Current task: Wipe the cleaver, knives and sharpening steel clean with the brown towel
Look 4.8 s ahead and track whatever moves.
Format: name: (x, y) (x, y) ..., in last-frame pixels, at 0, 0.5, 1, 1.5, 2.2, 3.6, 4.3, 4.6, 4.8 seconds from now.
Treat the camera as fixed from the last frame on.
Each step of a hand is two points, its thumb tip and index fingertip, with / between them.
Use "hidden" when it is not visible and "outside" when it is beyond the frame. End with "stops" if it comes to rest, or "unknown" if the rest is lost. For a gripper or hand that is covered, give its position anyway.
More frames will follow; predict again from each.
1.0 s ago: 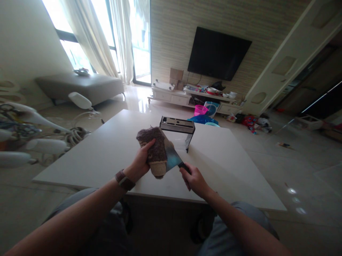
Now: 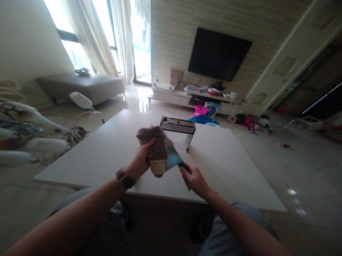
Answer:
brown towel: (154, 149) (144, 136) (159, 152) stops
left hand: (156, 139)/(159, 138) (143, 126)/(149, 125) (162, 142)/(166, 142) stops

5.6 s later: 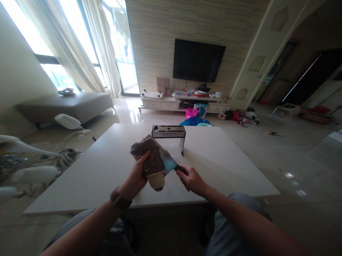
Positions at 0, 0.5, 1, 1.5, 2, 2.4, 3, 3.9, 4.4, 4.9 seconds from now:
black-handled steel cleaver: (169, 162) (170, 163) (170, 164) (170, 164) (170, 163) (170, 163) (170, 163) (168, 163) (166, 174) (167, 170)
left hand: (151, 153)/(156, 150) (153, 153)/(157, 151) (152, 154)/(157, 152) (152, 154)/(156, 151) (153, 153)/(156, 151) (152, 154)/(156, 151) (152, 154)/(157, 152) (152, 147)/(152, 144) (151, 157)/(152, 157) (153, 155)/(155, 153)
right hand: (176, 171)/(180, 176) (177, 172)/(180, 177) (176, 172)/(180, 177) (176, 171)/(180, 176) (176, 171)/(180, 177) (177, 171)/(180, 177) (176, 171)/(180, 176) (173, 174)/(175, 177) (172, 187)/(172, 187) (174, 181)/(174, 181)

